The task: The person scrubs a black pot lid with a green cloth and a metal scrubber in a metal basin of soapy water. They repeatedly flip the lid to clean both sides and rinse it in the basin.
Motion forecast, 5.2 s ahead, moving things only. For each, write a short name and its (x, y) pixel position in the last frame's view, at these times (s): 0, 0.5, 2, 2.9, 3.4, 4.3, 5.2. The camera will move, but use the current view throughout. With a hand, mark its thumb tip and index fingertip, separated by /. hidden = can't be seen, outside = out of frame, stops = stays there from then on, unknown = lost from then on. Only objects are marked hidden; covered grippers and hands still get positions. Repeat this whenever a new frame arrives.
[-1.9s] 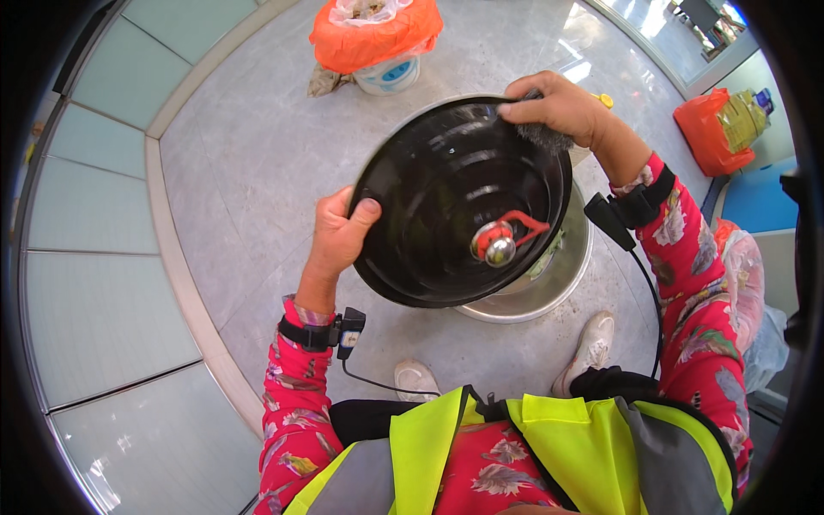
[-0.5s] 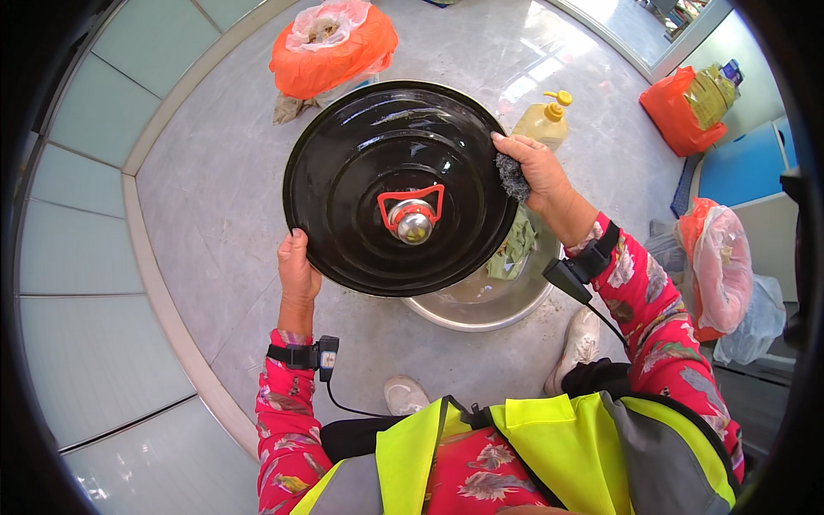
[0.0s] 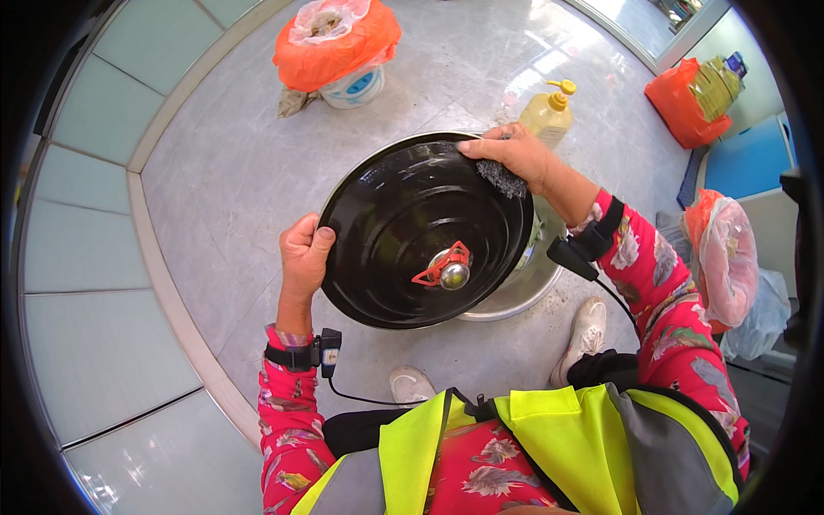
black pot lid with red handle: (426, 230) (401, 200) (404, 222) (408, 222) (406, 217) (390, 215) (386, 226)
steel wool scrubber: (502, 176) (518, 168) (523, 218) (521, 227) (517, 226) (505, 259) hidden
green cloth: (530, 245) (530, 245) (530, 245) (530, 245) (530, 245) (530, 245) (426, 209)
left hand: (331, 223)/(331, 237) (288, 219)/(299, 213) (294, 223)/(305, 221) (300, 217)/(310, 231) (297, 217)/(310, 223) (293, 228)/(305, 228) (315, 227)/(320, 246)
right hand: (464, 149)/(472, 160) (490, 135)/(488, 144) (502, 187)/(497, 190) (509, 193)/(511, 204) (500, 194)/(494, 200) (487, 224)/(487, 240) (429, 212)/(438, 187)

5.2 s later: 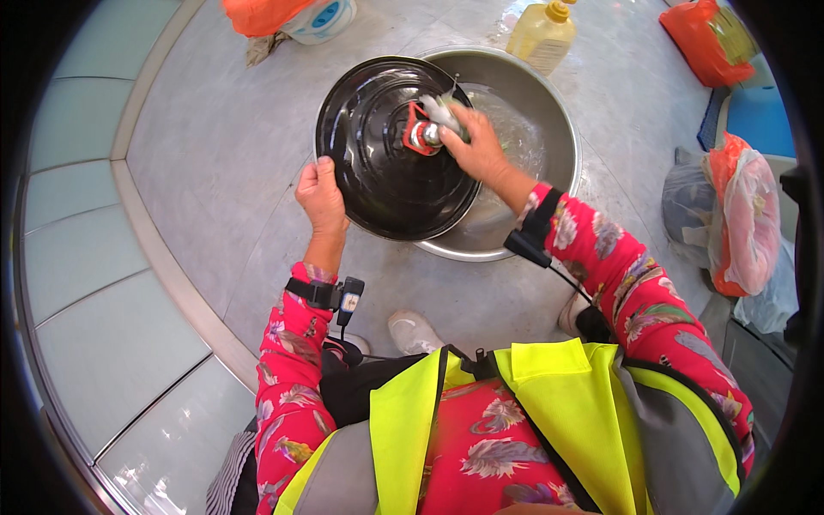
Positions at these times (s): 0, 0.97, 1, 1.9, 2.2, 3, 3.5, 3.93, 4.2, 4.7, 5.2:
black pot lid with red handle: (399, 148) (419, 171) (420, 173) (404, 150) (406, 153) (404, 147) (405, 130) (408, 134) (423, 142) (439, 129) (448, 101)
green cloth: (444, 115) (402, 154) (401, 164) (503, 152) (475, 141) (483, 141) (373, 203) (514, 176) (526, 187) stops
left hand: (324, 155)/(330, 173) (349, 161)/(360, 172) (349, 160)/(361, 169) (327, 148)/(340, 154) (343, 146)/(350, 147) (348, 152)/(355, 147) (352, 148)/(358, 147) (326, 141)/(332, 135) (325, 147)/(334, 140) (337, 152)/(348, 147) (356, 147)/(368, 138)
right hand: (443, 132)/(451, 108) (390, 126)/(376, 96) (388, 143)/(365, 111) (522, 156)/(510, 142) (500, 164)/(488, 135) (495, 146)/(487, 129) (399, 222)/(381, 195) (530, 180)/(521, 160) (538, 115)/(523, 127) (542, 97)/(526, 97) (563, 81)/(547, 79)

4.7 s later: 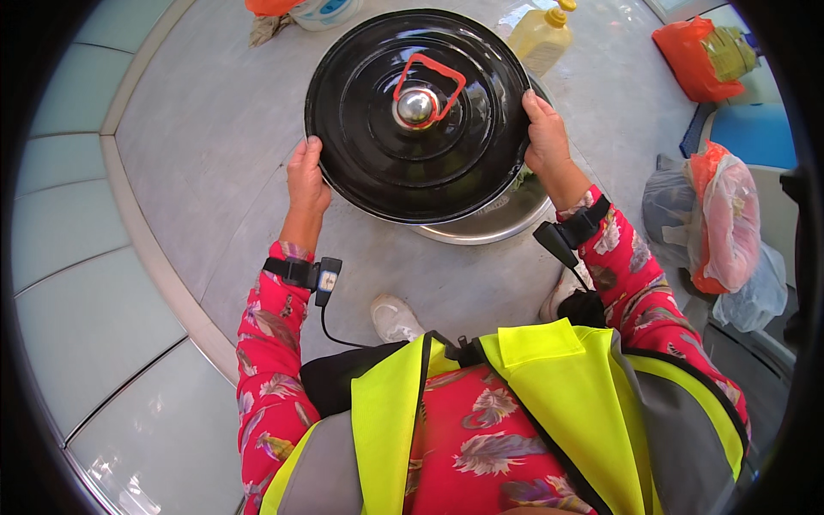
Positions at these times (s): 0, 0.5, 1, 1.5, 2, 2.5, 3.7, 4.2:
black pot lid with red handle: (418, 116) (431, 89) (442, 104) (442, 98) (441, 107) (428, 108) (409, 120) (404, 101)
left hand: (312, 135)/(324, 131) (333, 130)/(345, 122) (334, 130)/(353, 117) (338, 131)/(354, 125) (334, 124)/(348, 115) (316, 130)/(330, 119) (356, 167)/(363, 140) (361, 159)/(366, 126)
right hand: (526, 90)/(510, 89) (551, 77)/(534, 74) (555, 80)/(533, 85) (557, 79)/(533, 81) (559, 84)/(538, 88) (527, 116)/(517, 105) (489, 196)/(457, 153) (437, 188)/(408, 150)

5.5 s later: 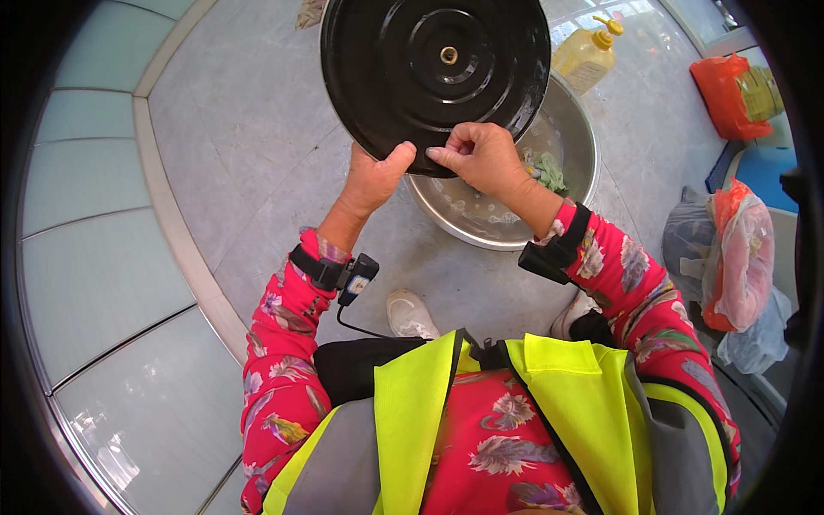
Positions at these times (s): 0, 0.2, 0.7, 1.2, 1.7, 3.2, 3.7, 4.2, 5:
black pot lid with red handle: (435, 71) (433, 73) (401, 59) (402, 59) (399, 59) (396, 56) (396, 51) (397, 47) (404, 46)
left hand: (407, 145)/(409, 118) (407, 145)/(407, 116) (384, 135)/(371, 100) (392, 137)/(376, 101) (387, 135)/(374, 105) (400, 147)/(390, 117) (395, 143)/(385, 112) (401, 144)/(393, 113) (406, 144)/(398, 116)
right hand: (440, 155)/(459, 156) (440, 153)/(460, 157) (510, 118)/(519, 124) (452, 156)/(451, 164) (487, 130)/(484, 144) (464, 137)/(469, 141) (464, 137)/(471, 139) (469, 129)/(475, 132) (463, 131)/(469, 136)

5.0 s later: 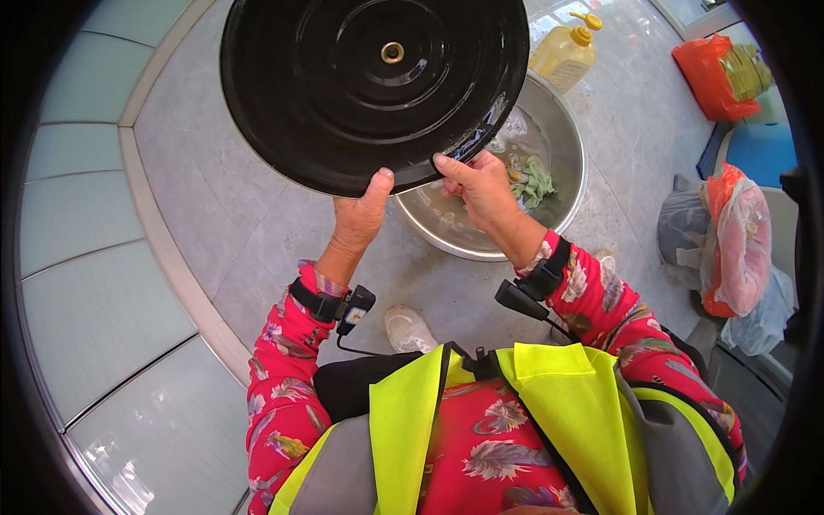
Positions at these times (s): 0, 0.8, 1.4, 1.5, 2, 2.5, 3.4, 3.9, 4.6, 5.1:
black pot lid with red handle: (375, 75) (371, 90) (396, 96) (400, 93) (427, 90) (475, 63) (419, 136) (405, 127) stops
green cloth: (530, 182) (497, 188) (468, 156) (505, 159) (535, 181) stops
left hand: (385, 172)/(375, 145) (374, 170)/(367, 151) (387, 173)/(381, 152) (384, 171)/(375, 148) (387, 171)/(377, 137) (387, 156)/(386, 135) (342, 180)/(343, 145) (306, 200)/(324, 161) (302, 166)/(327, 152) (300, 168)/(323, 154)
right hand: (439, 153)/(446, 157) (505, 195)/(506, 174) (484, 173)/(476, 146) (519, 174)/(513, 150) (592, 83)/(544, 72) (602, 78)/(591, 65) (444, 227)/(422, 208) (512, 125)/(519, 98) (508, 125)/(499, 107) (499, 141)/(488, 112)

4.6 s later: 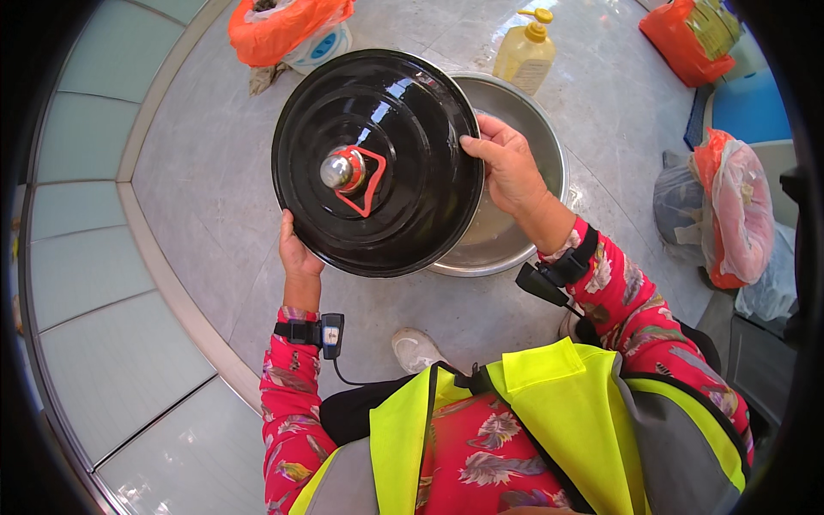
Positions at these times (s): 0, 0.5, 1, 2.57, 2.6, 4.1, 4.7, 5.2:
black pot lid with red handle: (377, 164) (374, 164) (363, 164) (369, 143) (375, 142) (435, 136) (397, 145) (394, 148)
left hand: (285, 208)/(307, 192) (283, 210)/(304, 194) (271, 212)/(290, 197) (250, 207)/(271, 185) (248, 205)/(270, 183) (269, 209)/(290, 180) (271, 199)/(295, 181) (266, 207)/(287, 188)
right hand: (465, 139)/(454, 122) (457, 157)/(442, 130) (512, 91)/(509, 85) (491, 182)/(461, 148) (504, 186)/(470, 150) (576, 179)/(520, 91) (519, 144)/(516, 88) (512, 147)/(502, 90)

